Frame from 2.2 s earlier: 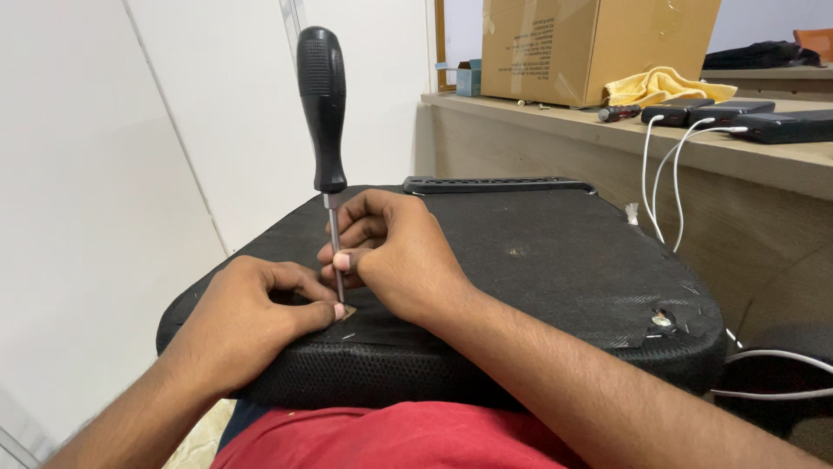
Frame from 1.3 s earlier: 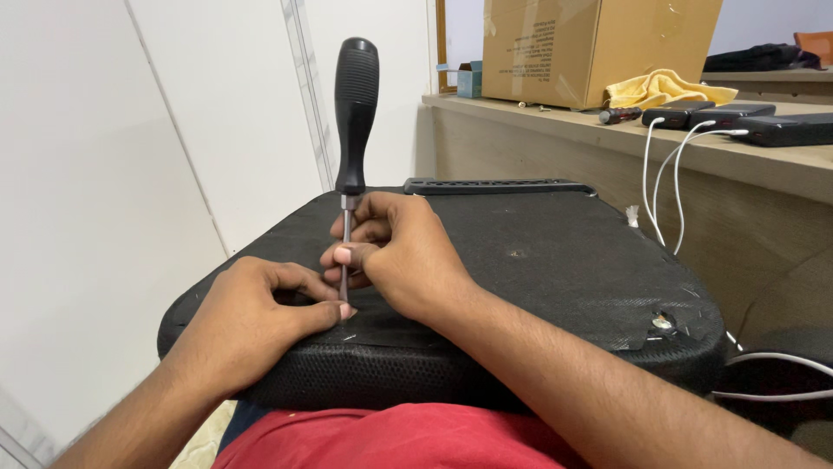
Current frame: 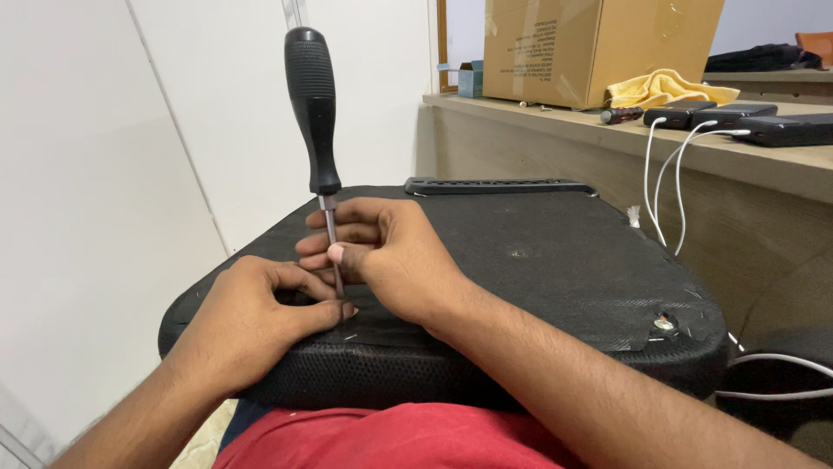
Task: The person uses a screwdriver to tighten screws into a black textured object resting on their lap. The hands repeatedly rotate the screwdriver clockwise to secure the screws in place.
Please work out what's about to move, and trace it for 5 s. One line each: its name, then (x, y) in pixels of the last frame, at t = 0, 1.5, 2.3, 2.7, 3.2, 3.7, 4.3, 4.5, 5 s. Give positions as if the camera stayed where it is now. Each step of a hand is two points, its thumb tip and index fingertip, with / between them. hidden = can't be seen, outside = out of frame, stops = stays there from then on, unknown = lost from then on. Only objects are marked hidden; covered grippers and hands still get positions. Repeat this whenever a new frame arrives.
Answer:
black-handled screwdriver: (321, 159) (336, 162) (321, 166) (344, 164) (347, 163) (362, 164) (335, 164) (351, 163) (348, 166)
left hand: (344, 316)/(331, 318) (348, 315)/(337, 312) (336, 315)/(336, 310) (320, 293)/(318, 314) (335, 300)/(337, 300) (349, 313)/(338, 307) (346, 316)/(333, 313) (341, 314)/(331, 312) (337, 315)/(333, 313)
right hand: (335, 243)/(316, 225) (342, 239)/(326, 230) (343, 243)/(325, 224) (341, 242)/(339, 232) (338, 243)/(330, 224) (345, 244)/(341, 237) (343, 243)/(334, 229) (336, 247)/(347, 237) (341, 234)/(329, 224)

